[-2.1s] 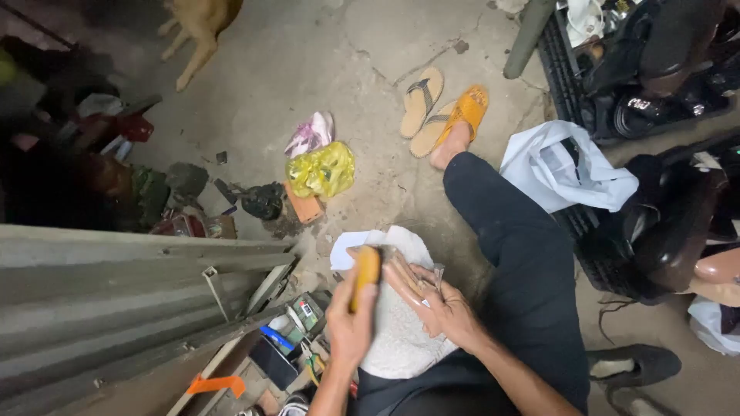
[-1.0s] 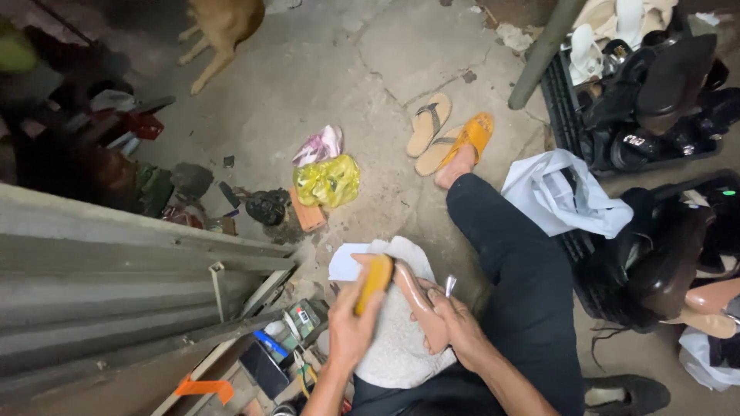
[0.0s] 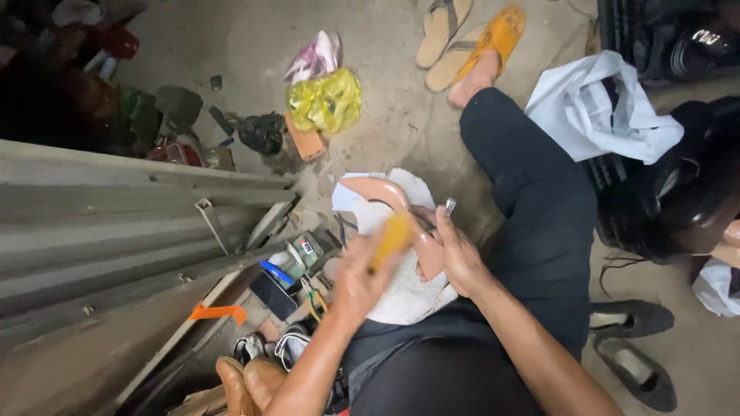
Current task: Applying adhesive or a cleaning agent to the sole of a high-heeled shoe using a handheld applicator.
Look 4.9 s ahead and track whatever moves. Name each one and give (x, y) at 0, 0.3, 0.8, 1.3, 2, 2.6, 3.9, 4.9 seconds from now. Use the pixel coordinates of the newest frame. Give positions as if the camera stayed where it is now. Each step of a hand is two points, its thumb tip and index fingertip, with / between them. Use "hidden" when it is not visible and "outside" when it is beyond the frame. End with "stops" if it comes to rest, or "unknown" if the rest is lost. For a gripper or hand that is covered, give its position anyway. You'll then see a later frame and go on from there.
yellow wooden shoe brush: (391, 240) (408, 253) (380, 229) (383, 232) (383, 237) (367, 226) (362, 198) (382, 215)
nude pink high-heeled shoe: (407, 220) (407, 217) (409, 226) (413, 230) (414, 234) (426, 244) (425, 242) (431, 225)
left hand: (399, 256)/(387, 230) (415, 267)/(410, 245) (383, 246)/(370, 216) (385, 250)/(373, 220) (390, 256)/(374, 223) (373, 242)/(355, 213) (366, 209)/(351, 183) (392, 227)/(380, 201)
right hand: (439, 209)/(412, 214) (447, 207)/(415, 214) (446, 214)/(412, 212) (460, 218)/(417, 209) (435, 243)/(422, 225) (451, 237)/(428, 256) (443, 247)/(433, 251) (421, 244)/(438, 204)

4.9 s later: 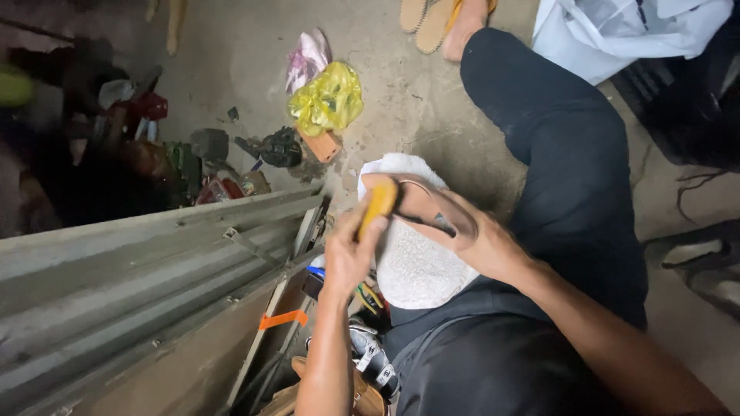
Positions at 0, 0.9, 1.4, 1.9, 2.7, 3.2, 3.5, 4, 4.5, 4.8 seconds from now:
yellow wooden shoe brush: (377, 207) (406, 229) (399, 225) (377, 221) (379, 205) (365, 196) (390, 216) (376, 210) (370, 211) (404, 225)
nude pink high-heeled shoe: (422, 207) (420, 221) (424, 230) (425, 213) (441, 196) (447, 201) (448, 204) (436, 215) (433, 220) (452, 210)
left hand: (388, 216)/(373, 194) (413, 248)/(411, 214) (400, 240)/(399, 225) (385, 234)/(368, 207) (389, 219)/(366, 197) (374, 210)/(351, 188) (397, 234)/(375, 207) (383, 222)/(369, 196) (378, 221)/(360, 196) (412, 245)/(389, 215)
right hand: (413, 229)/(427, 182) (423, 259)/(429, 208) (438, 263)/(434, 202) (417, 250)/(426, 221) (470, 196)/(432, 214) (473, 197)/(474, 247) (465, 207)/(476, 238) (434, 247)/(435, 225) (438, 272)/(463, 189) (472, 217)/(464, 195)

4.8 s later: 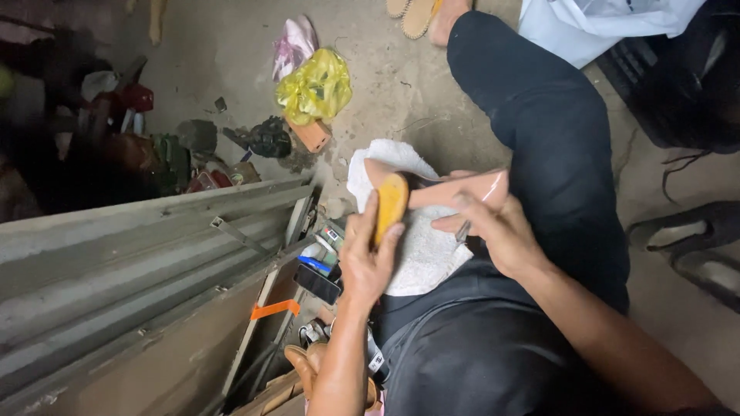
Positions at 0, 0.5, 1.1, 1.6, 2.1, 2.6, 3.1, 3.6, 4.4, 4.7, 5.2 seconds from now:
yellow wooden shoe brush: (390, 207) (409, 207) (357, 181) (412, 213) (411, 207) (413, 211) (409, 212) (428, 225) (433, 236) (442, 237) (429, 229)
nude pink high-heeled shoe: (437, 191) (444, 184) (440, 190) (441, 189) (438, 191) (439, 192) (435, 193) (422, 192) (413, 188) stops
left hand: (398, 227)/(374, 198) (419, 228)/(392, 198) (367, 193)/(345, 171) (422, 234)/(394, 203) (418, 228)/(392, 194) (422, 230)/(394, 196) (421, 229)/(392, 194) (438, 246)/(412, 208) (444, 258)/(411, 218) (453, 263)/(420, 223) (439, 253)/(408, 214)
right hand: (456, 196)/(449, 176) (478, 183)/(455, 191) (460, 194)/(448, 181) (460, 196)/(443, 188) (468, 190)/(436, 189) (460, 194)/(436, 190) (462, 192)/(436, 186) (459, 194)/(432, 202) (482, 188)/(443, 167) (477, 179)/(439, 170) (469, 172)/(443, 165)

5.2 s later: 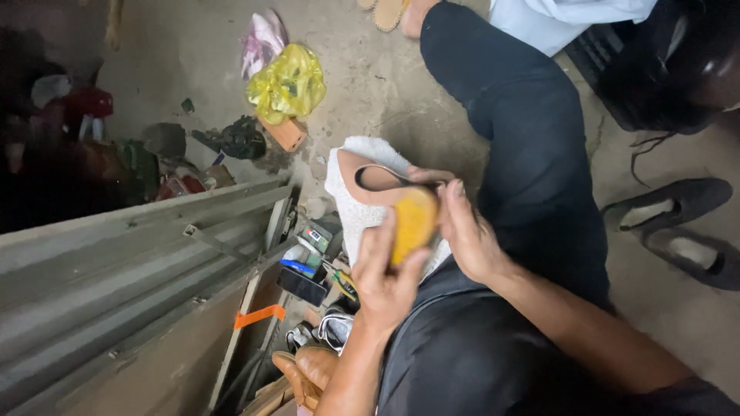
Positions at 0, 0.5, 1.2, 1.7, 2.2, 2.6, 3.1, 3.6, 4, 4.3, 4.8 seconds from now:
yellow wooden shoe brush: (412, 225) (394, 219) (366, 201) (366, 202) (343, 188) (347, 190) (353, 194) (365, 196) (343, 184) (341, 181) (332, 177)
nude pink high-heeled shoe: (390, 185) (409, 190) (414, 186) (414, 186) (413, 185) (414, 185) (415, 185) (411, 186) (408, 185) (406, 183) (397, 184)
left hand: (423, 250)/(389, 212) (405, 238)/(375, 208) (378, 217)/(346, 190) (378, 219)/(345, 191) (357, 200)/(326, 177) (359, 203)/(328, 178) (365, 206)/(335, 182) (377, 212)/(348, 186) (355, 199)/(326, 175) (353, 197)/(327, 172) (343, 188)/(320, 167)
right hand: (449, 165)/(421, 159) (457, 183)/(422, 168) (478, 164)/(433, 160) (479, 164)/(434, 160) (479, 163)/(434, 161) (477, 165)/(432, 161) (479, 164)/(434, 160) (476, 161)/(434, 157) (466, 168)/(433, 156) (452, 180)/(432, 158) (429, 200)/(427, 159)

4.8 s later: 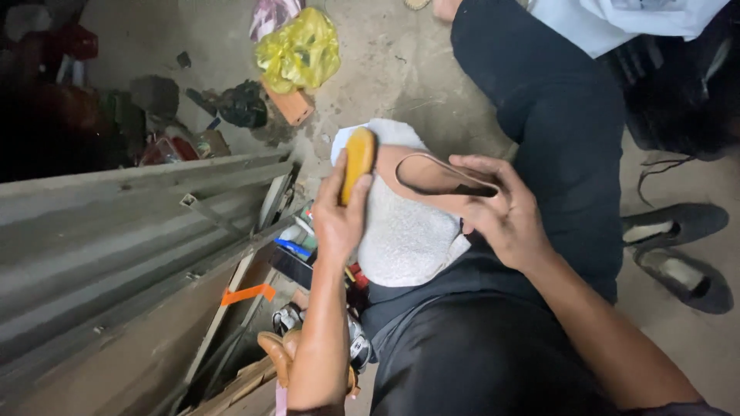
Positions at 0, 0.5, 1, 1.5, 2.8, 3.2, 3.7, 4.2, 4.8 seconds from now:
yellow wooden shoe brush: (357, 164) (379, 192) (354, 193) (393, 223) (410, 239) (462, 246) (478, 241) (491, 232) (482, 236)
nude pink high-heeled shoe: (432, 181) (432, 200) (405, 225) (415, 219) (430, 210) (463, 205) (501, 183) (527, 176) (528, 164)
left hand: (368, 177)/(346, 151) (387, 214)/(368, 176) (361, 208)/(341, 175) (397, 239)/(384, 206) (418, 256)/(409, 218) (459, 269)/(453, 229) (476, 266)/(468, 225) (492, 254)/(490, 212) (481, 256)/(482, 215)
right hand: (467, 203)/(468, 159) (422, 248)/(432, 196) (424, 268)/(400, 248) (430, 268)/(403, 235) (435, 186)/(428, 179) (507, 182)/(438, 192) (566, 177)/(481, 165) (572, 173)/(535, 144) (575, 161)/(527, 132)

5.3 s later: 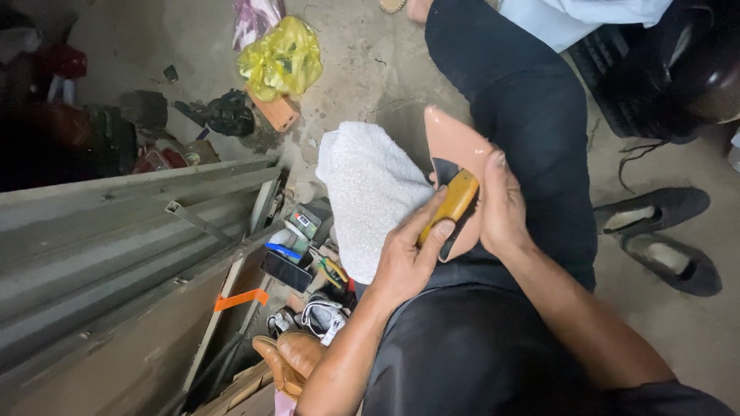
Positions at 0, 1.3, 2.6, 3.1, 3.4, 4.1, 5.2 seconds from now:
yellow wooden shoe brush: (450, 206) (381, 215) (328, 235) (299, 204) (316, 218) (320, 206) (374, 209)
nude pink high-heeled shoe: (461, 177) (461, 217) (359, 191) (368, 176) (376, 188) (355, 203) (362, 202)
left hand: (450, 224)/(447, 188) (400, 235)/(385, 224) (323, 217)/(330, 219) (306, 191)/(310, 199) (318, 201)/(329, 211) (324, 213)/(318, 211) (387, 223)/(361, 203)
right hand: (495, 154)/(466, 149) (466, 173)/(449, 195) (377, 203)/(374, 172) (383, 166)/(373, 140) (404, 163)/(411, 129) (355, 168)/(350, 180) (384, 166)/(380, 181)

